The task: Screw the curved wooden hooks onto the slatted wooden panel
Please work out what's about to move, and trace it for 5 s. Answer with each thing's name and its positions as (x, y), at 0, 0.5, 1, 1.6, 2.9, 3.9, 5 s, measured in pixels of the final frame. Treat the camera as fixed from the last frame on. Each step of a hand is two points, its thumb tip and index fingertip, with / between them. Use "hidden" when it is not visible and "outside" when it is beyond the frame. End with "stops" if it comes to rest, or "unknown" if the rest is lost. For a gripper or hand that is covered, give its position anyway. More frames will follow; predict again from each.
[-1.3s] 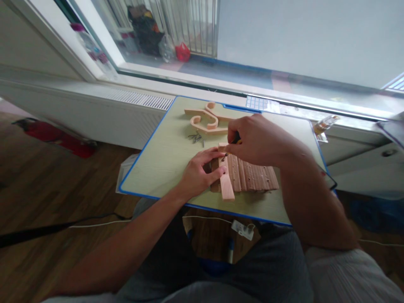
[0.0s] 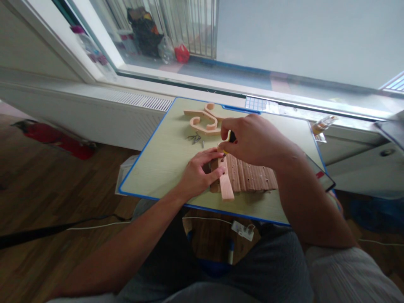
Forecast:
left hand: (224, 169)/(224, 156) (226, 168)/(226, 155) (223, 115)/(218, 117) (244, 132)/(238, 128) (242, 133)/(239, 130) (239, 135)/(236, 133) (229, 139)/(229, 123)
right hand: (224, 145)/(226, 143) (232, 148)/(227, 130) (225, 145)/(229, 145) (221, 149)/(228, 151) (229, 164)/(228, 156) (223, 165)/(224, 155) (235, 143)/(237, 128)

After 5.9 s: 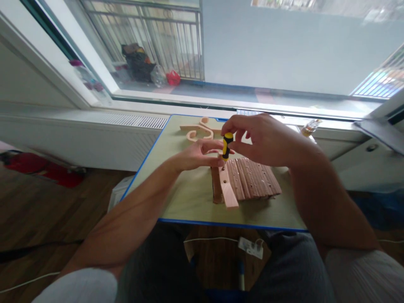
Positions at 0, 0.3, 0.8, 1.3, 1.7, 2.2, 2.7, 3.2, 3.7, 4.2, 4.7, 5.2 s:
left hand: (224, 166)/(232, 155) (225, 179)/(235, 156) stops
right hand: (235, 145)/(225, 141) (235, 146)/(220, 142) (232, 147)/(226, 144) (228, 143)/(221, 140) (235, 147)/(223, 144) (226, 147)/(224, 143) (234, 147)/(222, 145) (230, 142)/(232, 142) (237, 144)/(225, 145) (232, 143)/(235, 145) (228, 145)/(224, 144) (233, 143)/(235, 147)

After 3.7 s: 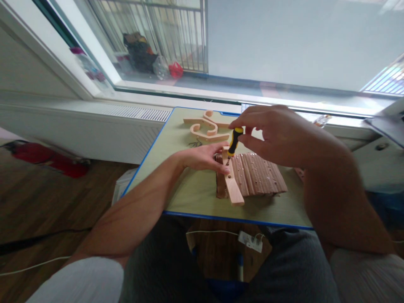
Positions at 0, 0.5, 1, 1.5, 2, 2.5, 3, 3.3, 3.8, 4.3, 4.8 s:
right hand: (245, 137)/(232, 139) (239, 136)/(242, 138) (235, 138)/(230, 137) (240, 136)/(242, 140) (238, 138)/(230, 137) (238, 136)/(241, 139) (236, 137)/(231, 137) (244, 137)/(235, 140) (231, 137)/(240, 136) (228, 137)/(226, 135) (241, 135)/(229, 133)

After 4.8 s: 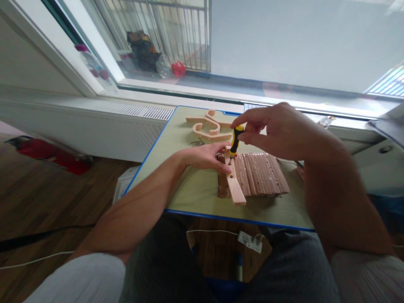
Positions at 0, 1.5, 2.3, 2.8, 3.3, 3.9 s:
right hand: (245, 135)/(232, 133) (246, 136)/(233, 133) (235, 135)/(228, 127) (249, 137)/(235, 135) (237, 134)/(244, 135) (242, 141)/(236, 134)

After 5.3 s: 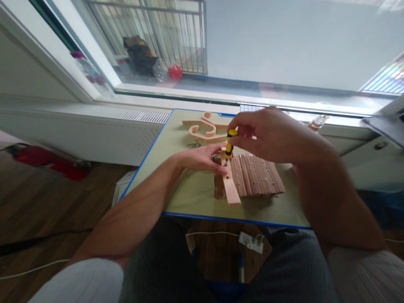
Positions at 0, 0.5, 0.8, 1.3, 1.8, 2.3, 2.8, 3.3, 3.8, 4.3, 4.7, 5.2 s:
right hand: (233, 139)/(231, 139) (231, 137)/(229, 133) (235, 143)/(224, 137) (227, 136)/(237, 138) (232, 137)/(227, 134) (235, 141)/(220, 137) (228, 138)/(239, 139) (232, 143)/(224, 137) (232, 138)/(236, 138) (228, 139)/(226, 135) (236, 140)/(226, 139) (228, 138)/(232, 138)

